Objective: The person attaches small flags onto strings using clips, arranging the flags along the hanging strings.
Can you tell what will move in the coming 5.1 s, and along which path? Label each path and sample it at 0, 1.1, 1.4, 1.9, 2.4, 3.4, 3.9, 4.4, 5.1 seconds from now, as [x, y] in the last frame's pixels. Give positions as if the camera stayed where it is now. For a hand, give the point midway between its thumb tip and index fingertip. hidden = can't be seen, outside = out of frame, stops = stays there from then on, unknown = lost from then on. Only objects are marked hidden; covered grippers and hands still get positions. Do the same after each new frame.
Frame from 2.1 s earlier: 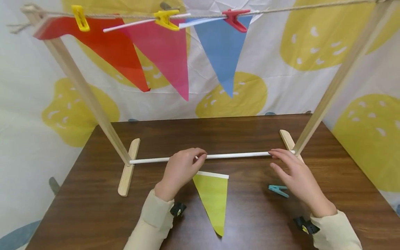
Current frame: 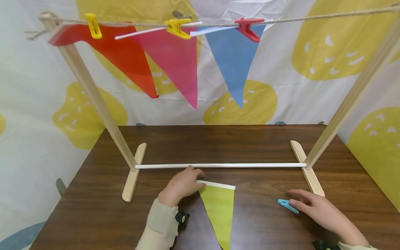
yellow-green triangular flag: [219, 208] [226, 194] [224, 197] [220, 196] [206, 204] stops
light blue clothespin: [287, 205] [287, 205] [285, 203] [286, 202] [288, 197] [287, 196] [288, 191] stops
left hand: [207, 178] [200, 184] [200, 181] [198, 177] [196, 174] [191, 176] stops
right hand: [284, 190] [283, 198] [285, 202] [286, 201] [289, 198] [289, 197] [288, 191] stops

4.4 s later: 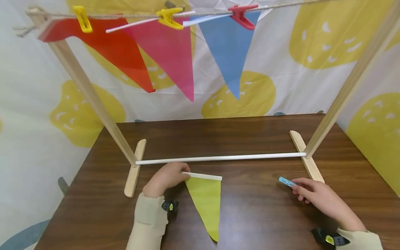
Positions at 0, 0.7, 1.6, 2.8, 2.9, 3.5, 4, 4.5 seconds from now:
yellow-green triangular flag: [207, 199] [207, 199] [205, 199] [199, 192] [199, 191] [198, 186] [202, 184] [214, 174]
light blue clothespin: [288, 183] [287, 183] [285, 181] [285, 181] [284, 181] [284, 181] [282, 177] [286, 173]
left hand: [193, 172] [193, 170] [192, 170] [193, 165] [192, 164] [193, 160] [198, 160] [202, 154]

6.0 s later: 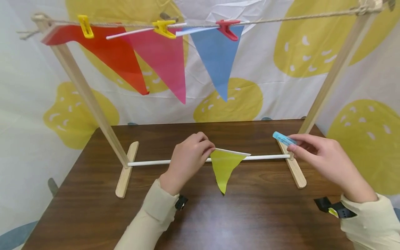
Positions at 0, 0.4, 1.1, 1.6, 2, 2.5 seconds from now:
yellow-green triangular flag: [225, 165] [236, 164] [239, 149] [252, 131] [262, 120] hidden
light blue clothespin: [284, 140] [283, 136] [282, 129] [294, 111] [303, 96] hidden
left hand: [216, 147] [220, 140] [225, 127] [233, 108] [241, 94] unknown
right hand: [285, 143] [285, 139] [284, 133] [296, 114] [306, 101] unknown

